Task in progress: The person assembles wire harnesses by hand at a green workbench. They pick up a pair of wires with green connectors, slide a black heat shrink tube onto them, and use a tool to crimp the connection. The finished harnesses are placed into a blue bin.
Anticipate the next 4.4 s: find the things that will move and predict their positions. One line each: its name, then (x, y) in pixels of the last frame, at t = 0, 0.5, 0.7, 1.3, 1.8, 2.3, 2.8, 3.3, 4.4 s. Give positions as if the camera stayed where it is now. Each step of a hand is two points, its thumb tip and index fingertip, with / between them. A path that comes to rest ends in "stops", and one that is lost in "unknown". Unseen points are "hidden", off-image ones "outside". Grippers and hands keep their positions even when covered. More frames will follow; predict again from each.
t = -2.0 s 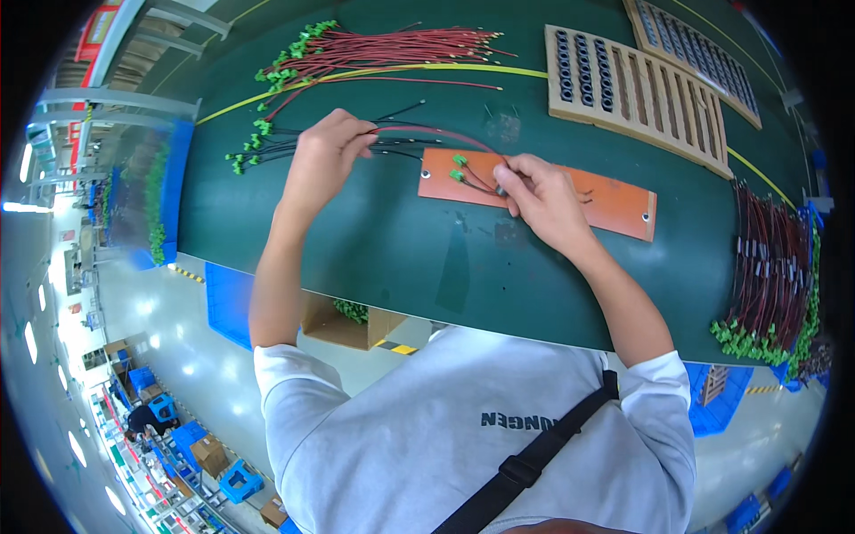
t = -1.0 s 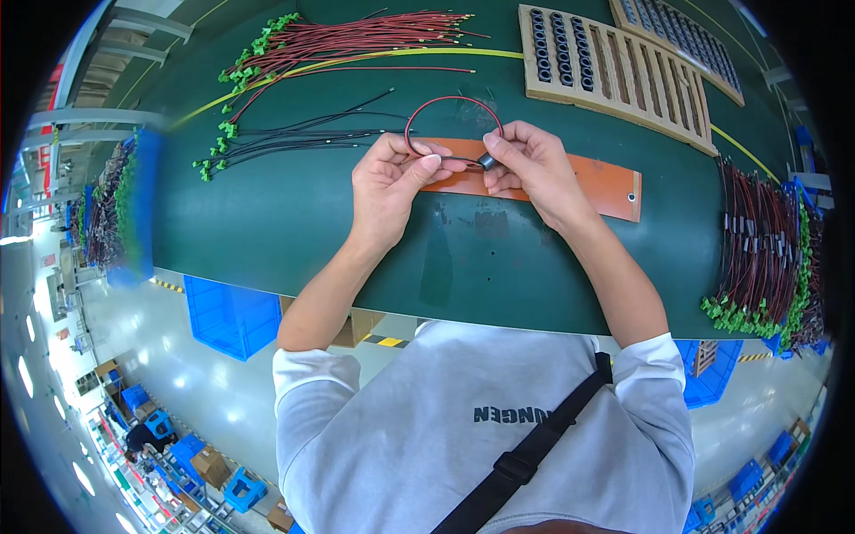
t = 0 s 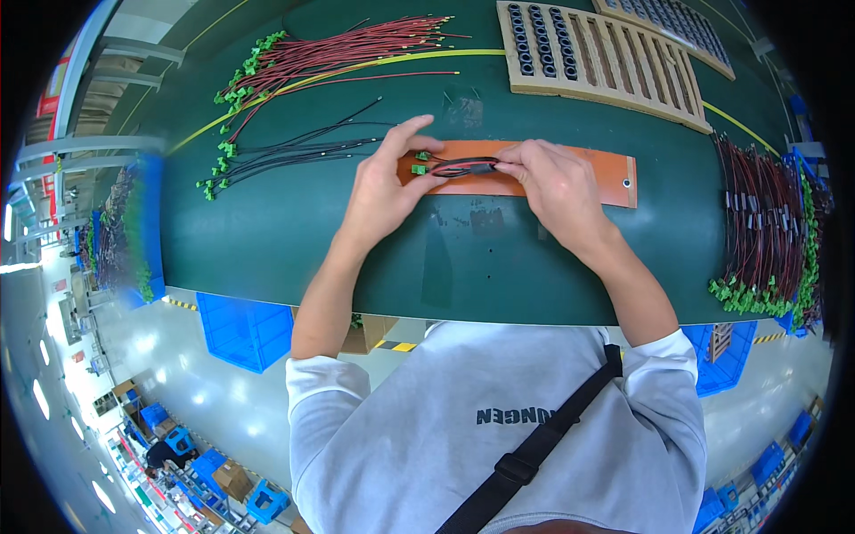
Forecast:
red and black wire pair with green connectors and black tube: (478, 167) (489, 162) (488, 162) (510, 155) (508, 156) (509, 159) (508, 160) (488, 167) (494, 164)
left hand: (440, 175)/(432, 124) (418, 176)/(414, 161) (418, 174)/(414, 160) (533, 160)/(534, 156) (530, 156)/(536, 156) (534, 159)/(539, 162) (535, 163)/(538, 164) (489, 120)/(494, 114) (486, 182)/(486, 167)
right hand: (504, 165)/(516, 162) (547, 153)/(555, 150) (552, 153)/(558, 150) (578, 149)/(574, 140) (566, 150)/(560, 149) (564, 153)/(562, 155) (563, 155)/(561, 156) (568, 164)/(575, 173) (568, 171)/(579, 176)

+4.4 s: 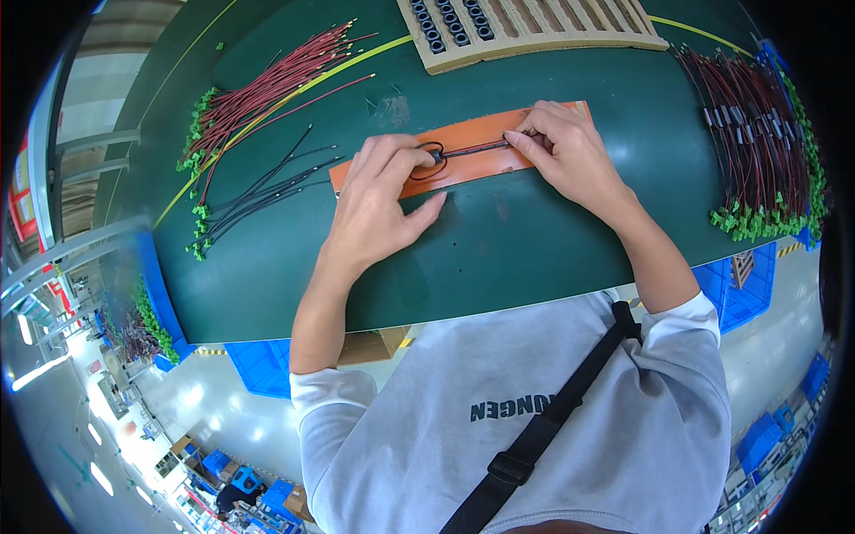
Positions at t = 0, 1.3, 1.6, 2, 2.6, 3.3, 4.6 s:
red and black wire pair with green connectors and black tube: (433, 156) (487, 147) (488, 144) (490, 145) (493, 141) (486, 151) (483, 144)
left hand: (430, 177)/(423, 163) (485, 154)/(472, 132) (507, 145)/(506, 115) (537, 138)/(532, 138) (545, 134)/(538, 134) (553, 127)/(549, 136) (485, 155)/(484, 129)
right hand: (515, 137)/(531, 139) (556, 132)/(571, 139) (562, 129)/(576, 137) (558, 132)/(574, 141) (562, 111)/(579, 128) (566, 111)/(580, 128) (559, 107)/(570, 119)

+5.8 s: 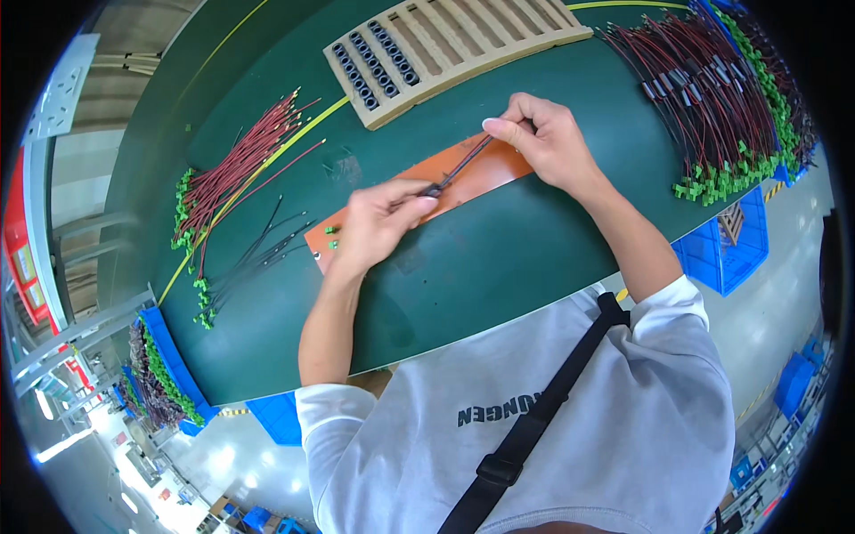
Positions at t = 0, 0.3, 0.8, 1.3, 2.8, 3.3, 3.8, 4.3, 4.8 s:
red and black wire pair with green connectors and black tube: (430, 194) (424, 200) (427, 197) (419, 192) (364, 208) (516, 247) (732, 64) hidden hidden
left hand: (419, 206)/(420, 191) (425, 210)/(428, 197) (439, 210)/(431, 185) (429, 199)/(422, 183) (369, 224)/(366, 188) (379, 192)/(411, 214) (432, 213)/(440, 214) (454, 217)/(453, 211) (463, 216)/(460, 209)
right hand: (482, 128)/(500, 135) (473, 137)/(476, 140) (480, 130)/(489, 146) (481, 134)/(488, 144) (374, 243)/(369, 220) (541, 251)/(552, 243) (740, 75)/(747, 77) (769, 156)/(769, 146) (610, 291)/(606, 285)

